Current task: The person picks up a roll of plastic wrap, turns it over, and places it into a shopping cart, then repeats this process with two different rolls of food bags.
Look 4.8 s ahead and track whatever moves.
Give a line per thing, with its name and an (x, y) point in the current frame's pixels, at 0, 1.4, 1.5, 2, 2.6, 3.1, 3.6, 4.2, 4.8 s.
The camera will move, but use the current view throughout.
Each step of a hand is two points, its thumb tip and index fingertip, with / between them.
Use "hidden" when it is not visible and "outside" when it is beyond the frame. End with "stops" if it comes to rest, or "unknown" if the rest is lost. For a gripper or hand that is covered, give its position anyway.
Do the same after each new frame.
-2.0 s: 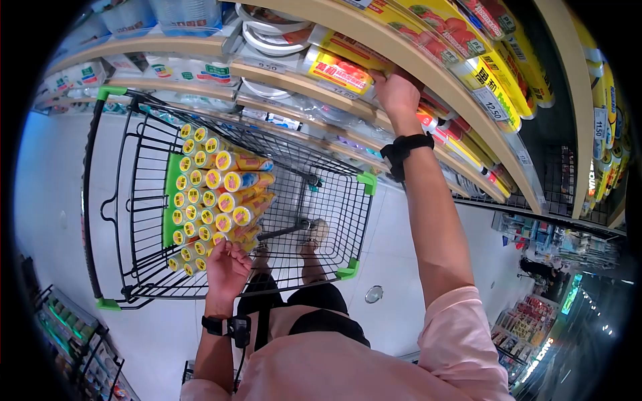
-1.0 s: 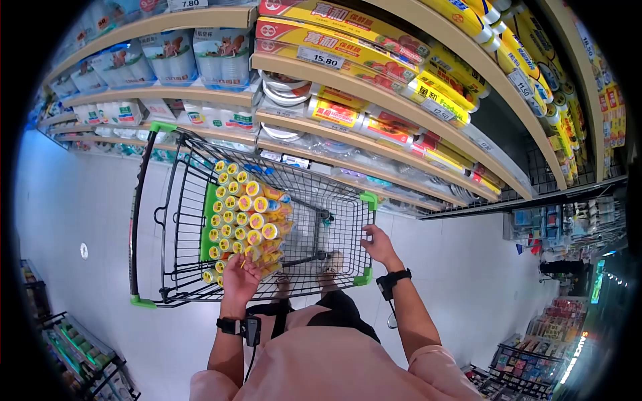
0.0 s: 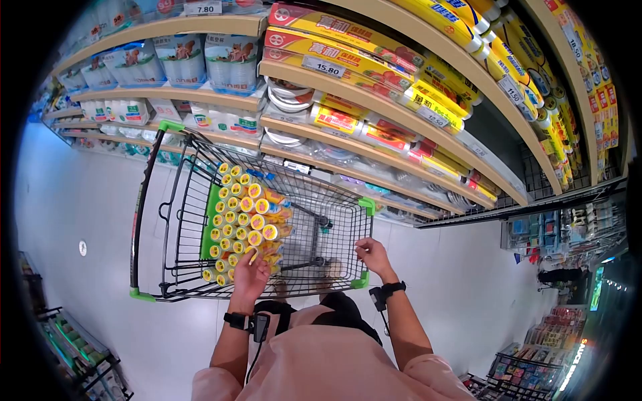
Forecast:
short white food bag roll with red and yellow label: (341, 104) (336, 114) (336, 115) (337, 119) (341, 197) (337, 227) (382, 167) (389, 147) (390, 147)
left hand: (251, 250)/(256, 249) (319, 88)/(306, 91) (317, 91)/(305, 93) (312, 104)/(314, 108) (311, 185)/(311, 182) (316, 234)/(307, 215) (360, 171)/(358, 147) (371, 146)/(365, 132) (367, 142)/(366, 141)
right hand: (358, 248)/(358, 245) (396, 260)/(395, 258) (394, 261)/(394, 259) (385, 266)/(384, 264) (389, 240)/(377, 237) (356, 229)/(365, 215) (399, 183)/(411, 169) (404, 161)/(412, 152) (408, 162)/(410, 156)

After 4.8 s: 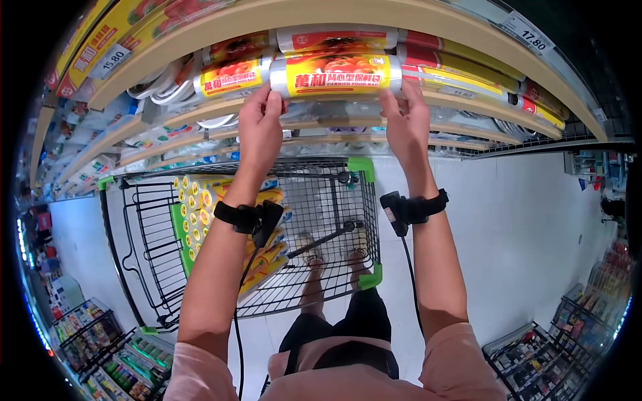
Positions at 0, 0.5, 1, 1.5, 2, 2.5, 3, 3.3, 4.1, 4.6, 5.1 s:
short white food bag roll with red and yellow label: (336, 75) (354, 106) (375, 122) (375, 127) (378, 102) (352, 120) (357, 119) (385, 133) (389, 128) (370, 45) (352, 42)
left hand: (276, 89)/(285, 85) (286, 107)/(298, 113) (300, 54)/(275, 43) (282, 31)/(279, 25) (288, 67)/(282, 57) (311, 141)/(296, 112) (319, 146)/(302, 106) (308, 54)/(294, 21) (348, 6)/outside (263, 11)/(263, 6) (286, 23)/(285, 5)
right hand: (382, 91)/(387, 76) (397, 104)/(404, 100) (416, 133)/(418, 112) (419, 137)/(419, 119) (437, 124)/(424, 100) (405, 134)/(408, 117) (407, 142)/(419, 120) (426, 148)/(431, 126) (424, 142)/(435, 122) (410, 61)/(427, 48) (374, 40)/(378, 32)

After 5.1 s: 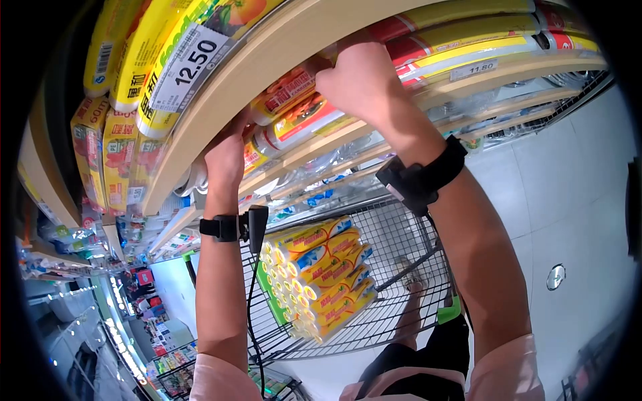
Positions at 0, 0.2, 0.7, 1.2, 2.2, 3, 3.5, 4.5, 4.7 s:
short white food bag roll with red and yellow label: (304, 90) (300, 91) (291, 94) (297, 117) (289, 96) stops
long yellow food bag roll with blue patch: hidden hidden hidden hidden hidden hidden (280, 329) (269, 323) (288, 317)
left hand: (243, 104)/(233, 88) (243, 106)/(233, 89) (257, 129)/(233, 107) (285, 154)/(249, 117) (219, 175)/(204, 165) (287, 319)/(283, 313) (277, 350)/(272, 340) (272, 372)/(272, 368) (275, 380)/(275, 377)
right hand: (323, 73)/(327, 58) (325, 72)/(326, 56) (322, 102)/(347, 71) (338, 130)/(350, 52) (405, 267)/(410, 229) (446, 320)/(452, 304) (401, 340)/(406, 321) (306, 312)/(290, 289) (319, 307)/(311, 283)

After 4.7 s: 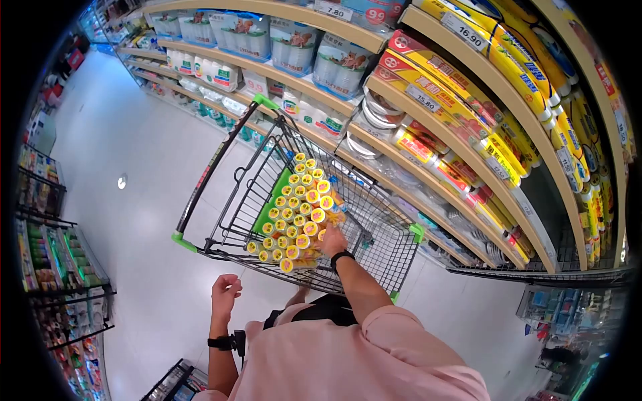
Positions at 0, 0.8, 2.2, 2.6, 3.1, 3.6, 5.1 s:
long yellow food bag roll with blue patch: (329, 233) (407, 277) (482, 265) (477, 253) (427, 243) (465, 247) (513, 348)
left hand: (238, 282)/(236, 278) (348, 253)/(349, 241) (384, 240)/(381, 204) (392, 272)/(406, 222) (402, 217)/(408, 195) (325, 168)/(360, 156) (434, 273)/(452, 277)
right hand: (317, 242)/(329, 223) (444, 280)/(444, 269) (488, 250)/(480, 225) (455, 243)/(472, 214) (424, 276)/(442, 247) (510, 246)/(515, 224) (510, 363)/(539, 336)

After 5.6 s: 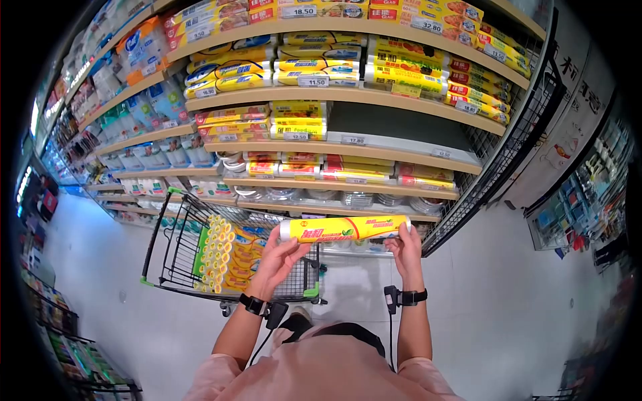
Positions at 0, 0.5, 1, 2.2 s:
long yellow food bag roll with blue patch: (345, 229) (345, 229) (328, 206) (365, 133)
left hand: (290, 236)/(290, 225) (290, 222)/(293, 212) (269, 205)/(274, 198) (295, 228)/(296, 225)
right hand: (404, 225)/(397, 221) (402, 234)/(397, 228) (388, 204)/(381, 202) (395, 140)/(398, 137)

